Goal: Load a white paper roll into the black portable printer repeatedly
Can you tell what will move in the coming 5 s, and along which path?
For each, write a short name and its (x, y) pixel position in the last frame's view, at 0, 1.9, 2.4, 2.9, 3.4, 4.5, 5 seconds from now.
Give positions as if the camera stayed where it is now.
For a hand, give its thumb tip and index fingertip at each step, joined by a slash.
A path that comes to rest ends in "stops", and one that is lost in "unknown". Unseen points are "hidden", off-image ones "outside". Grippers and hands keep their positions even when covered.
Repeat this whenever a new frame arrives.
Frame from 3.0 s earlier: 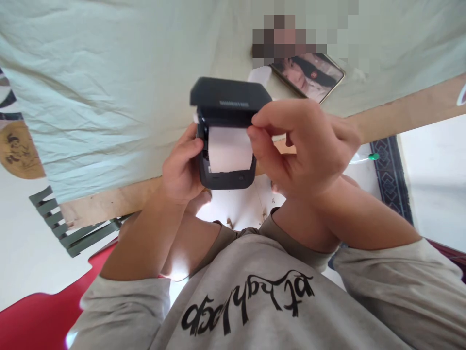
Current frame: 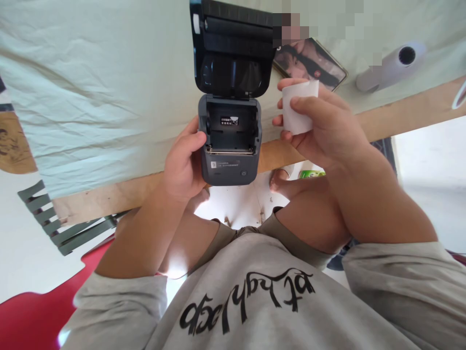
white paper roll with narrow core: (299, 106) (236, 149) (235, 171) stops
black smartphone: (312, 62) (312, 62) (312, 62) (305, 57) (300, 57) (306, 63) (305, 67)
left hand: (209, 125)/(222, 120) (234, 153)/(217, 110) (230, 143)/(218, 119) (227, 142)/(221, 122) (233, 155)/(222, 120) (233, 152)/(221, 119) (234, 151)/(222, 119)

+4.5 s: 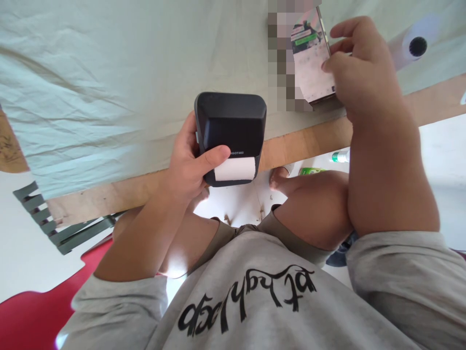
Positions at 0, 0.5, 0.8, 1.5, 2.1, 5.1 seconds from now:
left hand: (232, 151)/(220, 116) (234, 150)/(221, 116) (236, 147)/(221, 116) (233, 148)/(219, 113) (236, 148)/(221, 116) (191, 106)/(221, 114)
right hand: (327, 75)/(323, 40) (331, 92)/(328, 51) (329, 99)/(328, 53) (334, 91)/(322, 64) (336, 92)/(310, 72) (245, 148)/(243, 105)

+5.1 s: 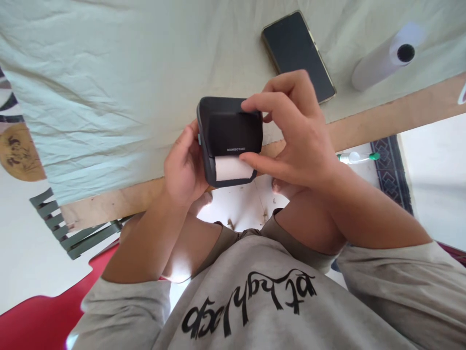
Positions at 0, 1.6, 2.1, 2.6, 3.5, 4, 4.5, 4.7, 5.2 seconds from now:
white paper roll with wide core: (384, 61) (384, 61) (384, 61) (379, 54) (281, 113) (280, 121) (289, 107) (237, 127) (225, 152)
white paper roll with narrow core: (234, 168) hidden (409, 81) stops

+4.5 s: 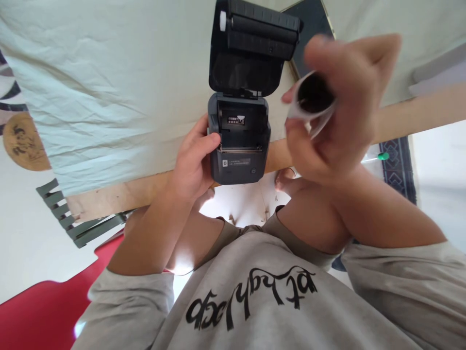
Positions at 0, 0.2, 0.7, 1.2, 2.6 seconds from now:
white paper roll with wide core: (312, 101) (253, 122) (241, 146) (244, 149) (243, 164)
left hand: (222, 123)/(231, 119) (220, 122)/(232, 122) (222, 132)/(229, 123) (237, 155)/(223, 112) (203, 110)/(228, 123)
right hand: (281, 127)/(285, 52) (262, 136)/(243, 122) (238, 164)/(244, 163) unknown

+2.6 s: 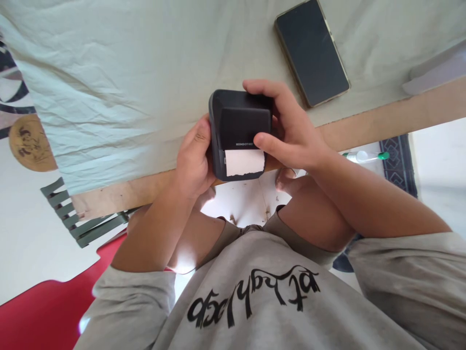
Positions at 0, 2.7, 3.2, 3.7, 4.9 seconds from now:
white paper roll with wide core: (244, 162) (387, 45) stops
white paper roll with narrow core: (437, 74) (437, 74) (334, 106) (279, 123) (245, 149)
left hand: (205, 109)/(229, 122) (226, 118)/(236, 124) unknown
right hand: (251, 143)/(240, 88) outside unknown

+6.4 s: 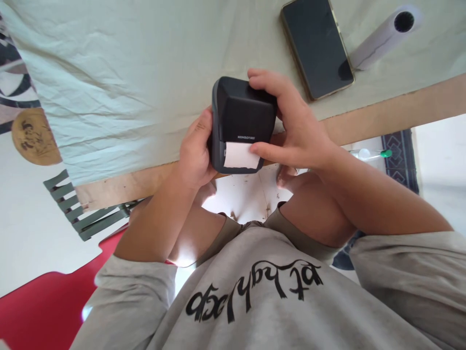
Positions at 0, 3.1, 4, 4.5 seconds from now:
black portable printer: (242, 124) (244, 116) (239, 116) (242, 118)
white paper roll with wide core: (384, 39) (321, 103) (241, 130) (245, 135)
white paper roll with narrow core: (241, 156) (433, 43) stops
left hand: (208, 101)/(234, 113) (234, 114)/(236, 113) (226, 120)/(227, 99) (244, 141)/(222, 89)
right hand: (250, 156)/(245, 89) (301, 123)/(309, 76) (242, 139)/(244, 145) unknown

